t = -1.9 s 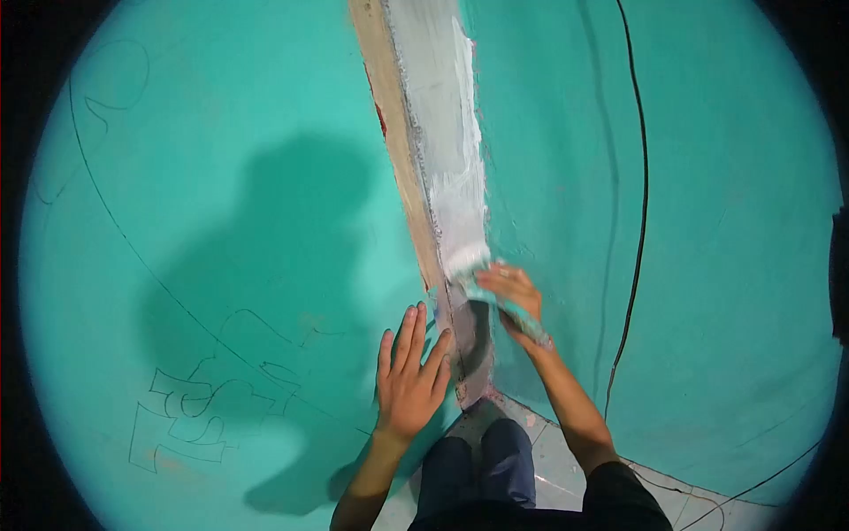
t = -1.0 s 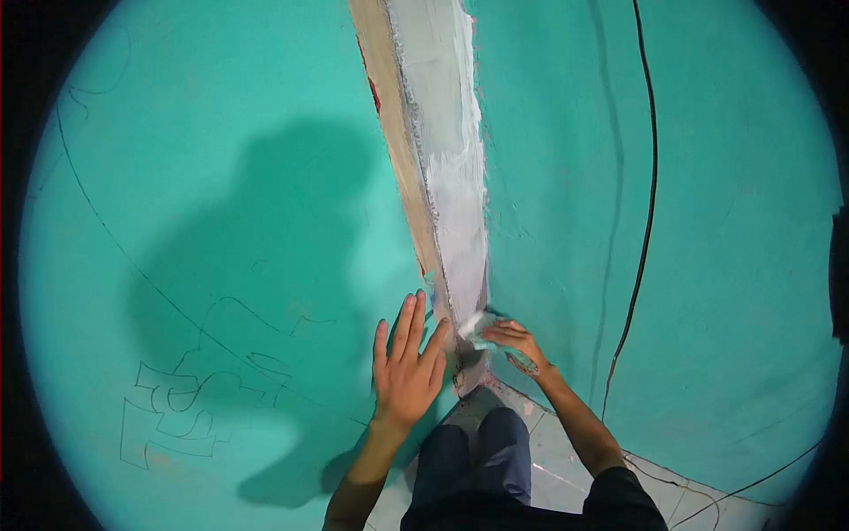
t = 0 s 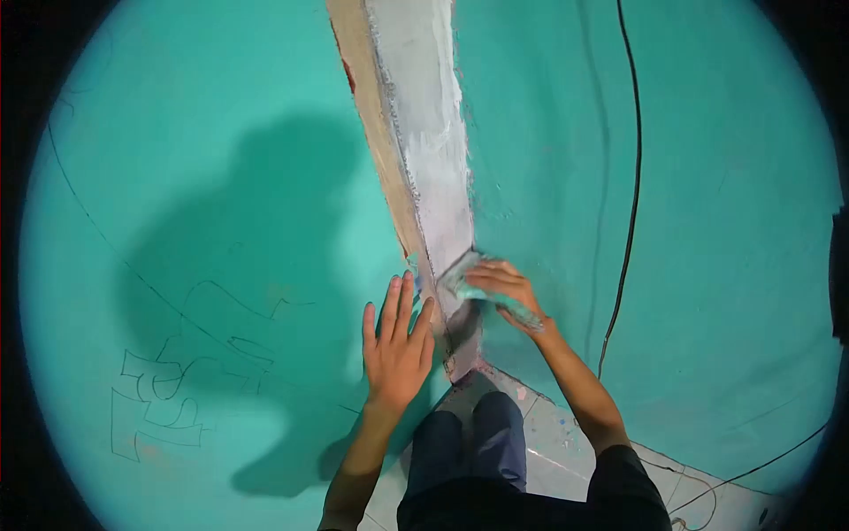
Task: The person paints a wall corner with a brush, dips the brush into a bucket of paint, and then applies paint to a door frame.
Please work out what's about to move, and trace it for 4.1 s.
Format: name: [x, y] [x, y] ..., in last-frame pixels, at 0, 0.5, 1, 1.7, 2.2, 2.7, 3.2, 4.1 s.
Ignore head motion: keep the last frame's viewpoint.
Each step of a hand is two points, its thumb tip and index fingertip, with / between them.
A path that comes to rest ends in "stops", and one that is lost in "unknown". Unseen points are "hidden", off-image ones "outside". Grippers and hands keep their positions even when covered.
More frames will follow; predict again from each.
paint-stained teal paintbrush: [480, 292] [475, 334] [482, 339] [479, 337] [487, 276] [485, 290] [462, 73] [458, 140]
right hand: [485, 302]/[469, 281] [480, 352]/[467, 324] [488, 349]/[475, 327] [483, 340]/[473, 319] [487, 287]/[476, 266] [486, 296]/[474, 273] [462, 73]/[448, 47] [457, 130]/[443, 109]

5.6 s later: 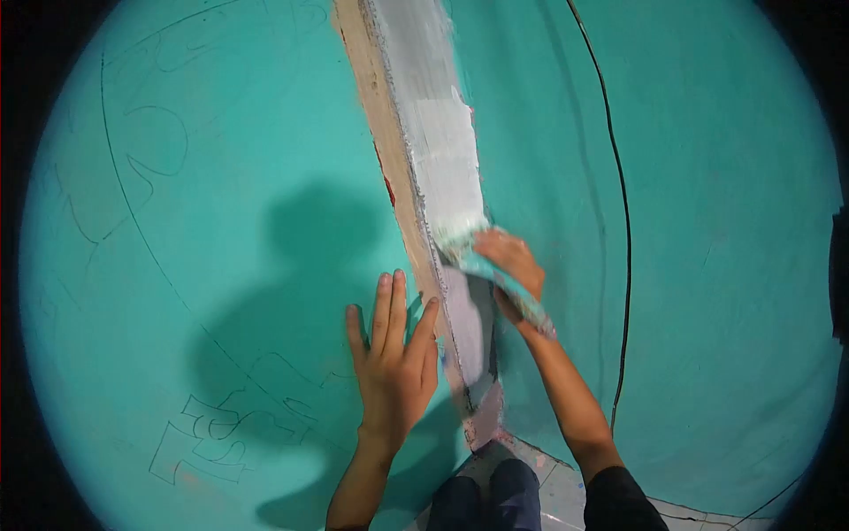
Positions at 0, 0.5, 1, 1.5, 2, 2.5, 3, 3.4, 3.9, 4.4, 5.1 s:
paint-stained teal paintbrush: [487, 269] [503, 373] [495, 380] [505, 347] [507, 418] [512, 383] [513, 385] [507, 364] [502, 378] [502, 397] [499, 402]
left hand: [423, 336]/[430, 301] [445, 370]/[449, 345] [443, 392]/[443, 368] [445, 408]/[443, 386] [456, 422]/[454, 401] [458, 417]/[458, 395] [472, 421]/[470, 398] stops
right hand: [486, 268]/[478, 242] [503, 373]/[497, 356] [490, 383]/[485, 362] [510, 349]/[497, 341] [505, 418]/[504, 409] [500, 381]/[510, 365] [508, 387]/[512, 372] [499, 357]/[501, 340] [495, 375]/[495, 359] [496, 399]/[498, 388] [494, 403]/[494, 389]

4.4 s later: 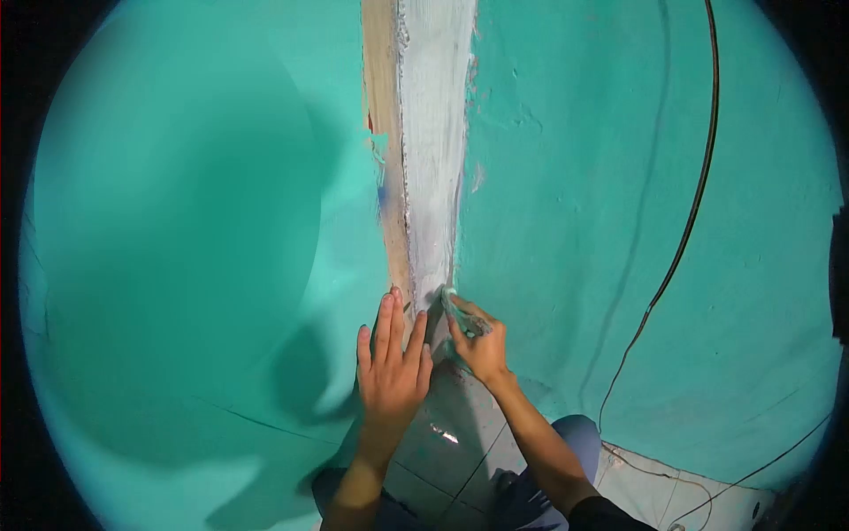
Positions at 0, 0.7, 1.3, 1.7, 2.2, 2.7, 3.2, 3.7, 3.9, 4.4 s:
paint-stained teal paintbrush: [463, 313] [462, 319] [473, 319] [490, 231] [461, 342] [464, 336] [496, 275] [485, 268] [475, 300] [483, 258]
left hand: [425, 347]/[419, 314] [423, 348]/[418, 314] [422, 347]/[417, 313] [423, 346]/[417, 313] [413, 344]/[408, 300] [414, 345]/[411, 301] [426, 346]/[422, 303] stops
right hand: [454, 316]/[455, 299] [454, 320]/[453, 298] [461, 315]/[464, 294] [471, 225]/[480, 187] [469, 345]/[452, 332] [472, 343]/[459, 324] [468, 269]/[484, 246] [466, 263]/[483, 248] [471, 296]/[477, 278] [471, 252]/[478, 231]

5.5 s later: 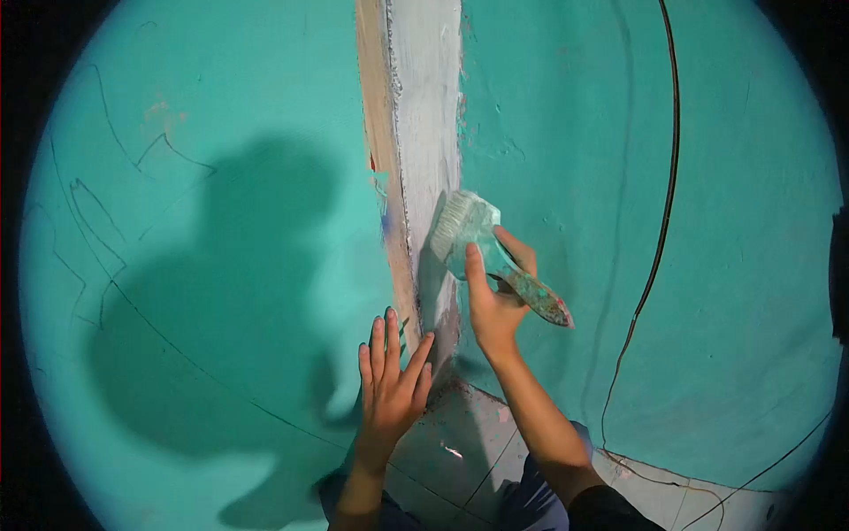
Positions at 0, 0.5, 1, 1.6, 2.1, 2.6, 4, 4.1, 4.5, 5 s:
paint-stained teal paintbrush: [491, 258] [467, 325] [469, 343] [478, 304] [500, 201] [473, 341] [465, 355] [462, 363] [473, 317] [455, 349]
left hand: [426, 367]/[429, 335] [427, 366]/[426, 334] [424, 366]/[426, 330] [425, 367]/[425, 333] [433, 333]/[439, 292] [428, 371]/[428, 338] [418, 377]/[415, 345] [418, 378]/[415, 345] unknown
right hand: [465, 250]/[489, 230] [456, 320]/[470, 307] [464, 339]/[478, 331] [466, 291]/[486, 283] [485, 183]/[509, 175] [461, 331]/[473, 326] [459, 347]/[472, 343] [454, 358]/[464, 354] [465, 311]/[478, 305] [448, 344]/[458, 336]

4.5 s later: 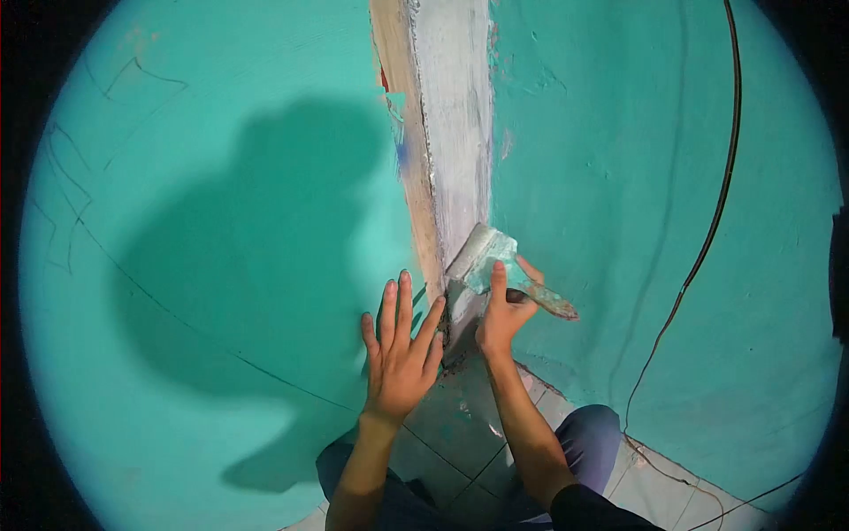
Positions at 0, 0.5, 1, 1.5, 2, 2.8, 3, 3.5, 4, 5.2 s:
paint-stained teal paintbrush: [504, 272] [483, 308] [491, 320] [497, 283] [489, 296] [500, 283] [513, 258] [485, 323] [489, 296] [487, 306]
right hand: [496, 265]/[511, 259] [475, 302]/[488, 294] [485, 310]/[500, 303] [486, 274]/[501, 268] [477, 285]/[495, 278] [491, 268]/[506, 265] [506, 249]/[522, 244] [480, 318]/[489, 311] [479, 289]/[486, 281] [482, 298]/[491, 292]

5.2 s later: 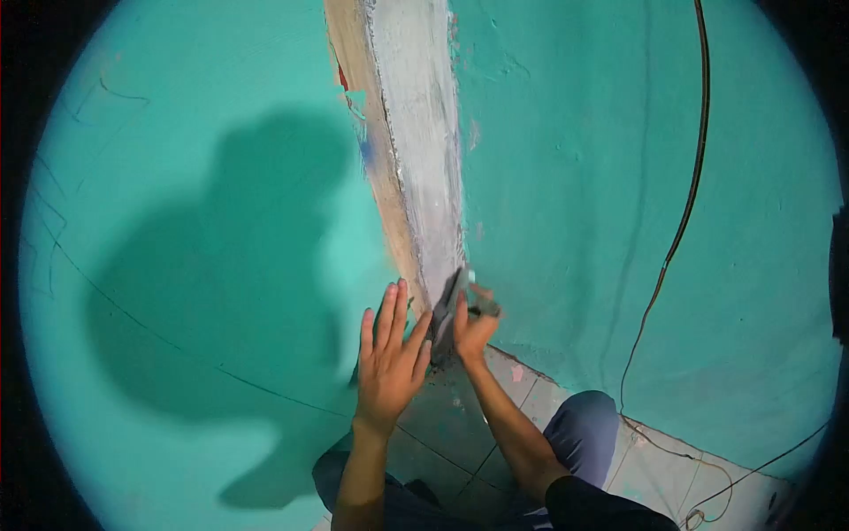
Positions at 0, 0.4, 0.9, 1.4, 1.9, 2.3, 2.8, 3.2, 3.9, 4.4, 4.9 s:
paint-stained teal paintbrush: [468, 300] [477, 298] [477, 267] [462, 320] [486, 245] [471, 345] [481, 292] [470, 332] [476, 301] [495, 229] [480, 275]
right hand: [463, 293]/[472, 286] [467, 288]/[478, 283] [466, 251]/[479, 248] [457, 314]/[465, 308] [469, 231]/[484, 225] [468, 334]/[478, 334] [479, 288]/[489, 282] [472, 322]/[481, 318] [476, 288]/[488, 285] [491, 217]/[504, 213] [477, 265]/[491, 261]

